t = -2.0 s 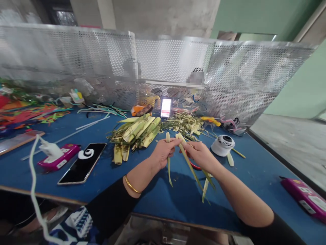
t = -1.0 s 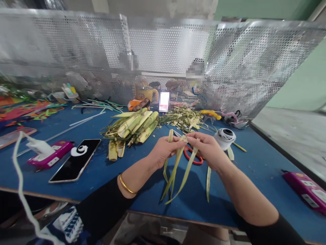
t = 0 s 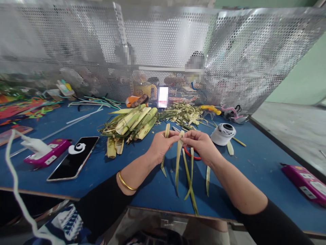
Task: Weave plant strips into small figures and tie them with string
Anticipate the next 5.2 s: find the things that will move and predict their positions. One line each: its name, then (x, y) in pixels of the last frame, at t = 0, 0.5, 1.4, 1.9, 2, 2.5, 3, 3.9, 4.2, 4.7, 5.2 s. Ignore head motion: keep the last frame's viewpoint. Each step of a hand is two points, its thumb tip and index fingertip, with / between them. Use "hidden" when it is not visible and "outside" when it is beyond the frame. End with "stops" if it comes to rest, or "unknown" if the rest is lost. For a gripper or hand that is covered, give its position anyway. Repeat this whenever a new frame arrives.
bunch of green plant strips: (179, 165) (184, 163) (176, 157) (179, 154) (182, 151) (187, 144) (190, 138) (193, 174) (196, 179) (196, 179) (198, 177)
short green plant strip: (164, 153) (167, 155) (167, 158) (167, 159) (167, 159) (167, 158) (168, 156) (165, 155) (167, 156) (172, 137) (149, 135)
long green plant strip: (208, 177) (208, 177) (208, 177) (208, 177) (208, 177) (208, 177) (208, 177) (208, 177) (210, 172) (211, 170) (218, 178)
left hand: (183, 136)/(181, 137) (188, 141)/(182, 143) (192, 146)/(188, 152) (190, 144)/(187, 151) (190, 147)/(189, 152) (190, 147)/(185, 155) (185, 145)/(184, 152) (181, 141)/(183, 146) (185, 145)/(186, 152) (177, 140)/(174, 142) (193, 161)/(202, 165)
right hand: (180, 139)/(184, 140) (183, 135)/(185, 138) (186, 132)/(190, 140) (184, 135)/(185, 139) (188, 131)/(188, 136) (194, 126)/(196, 133) (196, 123)/(197, 129) (186, 150)/(190, 156) (207, 149)/(214, 153) (213, 154)/(210, 154) (215, 155)/(208, 152)

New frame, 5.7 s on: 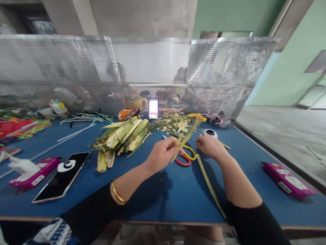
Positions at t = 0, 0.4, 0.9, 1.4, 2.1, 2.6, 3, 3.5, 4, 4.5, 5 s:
bunch of green plant strips: (184, 140) (175, 151) (178, 152) (175, 158) (160, 138) (159, 136) (151, 134) (153, 133) (154, 133) (161, 135) (162, 135)
long green plant strip: (209, 185) (197, 159) stops
left hand: (181, 148)/(182, 151) (181, 151)/(181, 151) (182, 151)/(183, 155) (181, 153)/(185, 156) (167, 138)/(169, 139) (165, 137)/(168, 137) (156, 130)/(157, 131) (160, 133)/(161, 132) (162, 133)/(164, 135) (166, 137)/(169, 139) (168, 138)/(171, 140)
right hand: (199, 149)/(196, 147) (181, 137)/(181, 141) (180, 139)/(182, 143) (174, 145)/(179, 149) (182, 140)/(166, 147) (176, 142)/(167, 150) (164, 156)/(166, 155) (163, 157)/(167, 158) (167, 159)/(169, 155) (171, 164)/(164, 155) (170, 165)/(161, 157)

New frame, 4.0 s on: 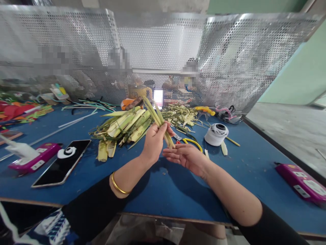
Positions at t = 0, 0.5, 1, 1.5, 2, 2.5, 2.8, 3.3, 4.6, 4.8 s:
bunch of green plant strips: (159, 122) (166, 125) (168, 126) (173, 124) (162, 125) (162, 129) (162, 128) (166, 127) (180, 139) (179, 141)
left hand: (167, 123)/(169, 126) (172, 128)/(175, 131) (174, 130)/(177, 132) (179, 134)/(183, 136) (166, 126)/(169, 127) (166, 127)/(168, 127) (167, 128)/(169, 128) (172, 129)/(173, 133) (179, 139)/(181, 149) (180, 144)/(179, 149)
right hand: (172, 153)/(173, 148) (176, 157)/(168, 147) (174, 159)/(165, 150) (173, 157)/(170, 149) (170, 153)/(164, 149) (165, 155)/(169, 156) (165, 156)/(170, 156) (171, 149)/(172, 144) (180, 138)/(182, 142) (180, 139)/(182, 144)

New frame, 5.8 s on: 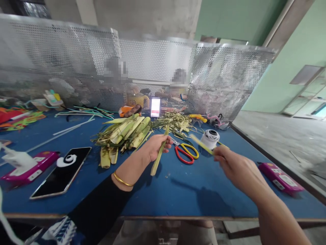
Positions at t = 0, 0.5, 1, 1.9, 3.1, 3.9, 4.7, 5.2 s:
bunch of green plant strips: (160, 151) (169, 134) (168, 133) (167, 158) (166, 149) (161, 156) (165, 162) (165, 165)
long green plant strip: (205, 147) (175, 143) (177, 137) (168, 156) hidden hidden hidden hidden
left hand: (167, 137)/(170, 139) (167, 139)/(169, 144) (167, 138)/(168, 144) (175, 143)/(181, 146) (175, 143)/(175, 149) (168, 138)/(171, 140) (173, 145)/(175, 147) (174, 147)/(176, 150)
right hand: (217, 158)/(215, 158) (175, 136)/(177, 139) (180, 131)/(180, 132) (174, 137)/(181, 144) (175, 137)/(176, 141) (205, 126)/(202, 128) (202, 144)/(201, 146) (201, 146)/(197, 145)

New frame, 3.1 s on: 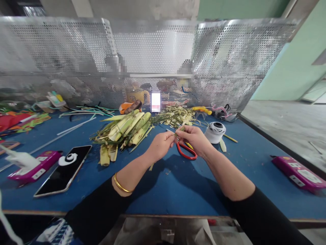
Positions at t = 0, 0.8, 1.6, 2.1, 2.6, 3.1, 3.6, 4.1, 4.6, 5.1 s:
bunch of green plant strips: (166, 144) (161, 152) (165, 158) (166, 161) (166, 162) (166, 161) (164, 162) (162, 157) (159, 152) (157, 150)
spool of white string: (215, 132) (215, 132) (215, 132) (215, 132) (215, 132) (215, 132) (201, 133) (201, 138) (206, 130) (213, 124)
piece of thin white string: hidden hidden hidden hidden hidden (196, 124) (176, 144) (170, 149) (181, 138) (177, 136)
left hand: (175, 138)/(176, 144) (168, 133)/(170, 135) (173, 140)/(175, 142) (175, 142)/(177, 146) (176, 143)/(178, 146) (175, 143)/(177, 146) (176, 142)/(176, 145) (168, 140)/(170, 141) (165, 137)/(167, 138) (164, 135)/(165, 136)
right hand: (174, 132)/(177, 135) (208, 118)/(205, 120) (206, 138)/(205, 140) (205, 140)/(201, 139) (202, 139)/(200, 142) (198, 130)/(195, 131) (179, 160)/(179, 163) (190, 129)/(190, 132) (207, 132)/(211, 124) (190, 150)/(189, 144)

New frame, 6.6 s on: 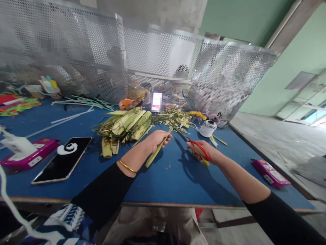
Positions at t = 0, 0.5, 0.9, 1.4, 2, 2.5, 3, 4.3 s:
bunch of green plant strips: (158, 148) (159, 145) (163, 150) (164, 151) (177, 137) (182, 137) (175, 135) (177, 136)
scissors with red and yellow handles: (196, 148) (202, 152) (207, 152) stops
piece of thin white string: (174, 135) (177, 134) (178, 139) (181, 138) (182, 135) (182, 138) (175, 137) (176, 138)
left hand: (170, 135)/(170, 137) (173, 134)/(172, 137) (176, 137)/(176, 141) (177, 139)/(178, 143) (176, 139)/(175, 146) (178, 139)/(177, 147) (172, 136)/(172, 142) (175, 137)/(174, 141)
right hand: (185, 142)/(188, 150) (185, 141)/(182, 139) (177, 141)/(178, 142) (184, 134)/(185, 137) (187, 132)/(190, 137) (183, 137)/(186, 141) (178, 144)/(177, 149) (179, 143)/(177, 148)

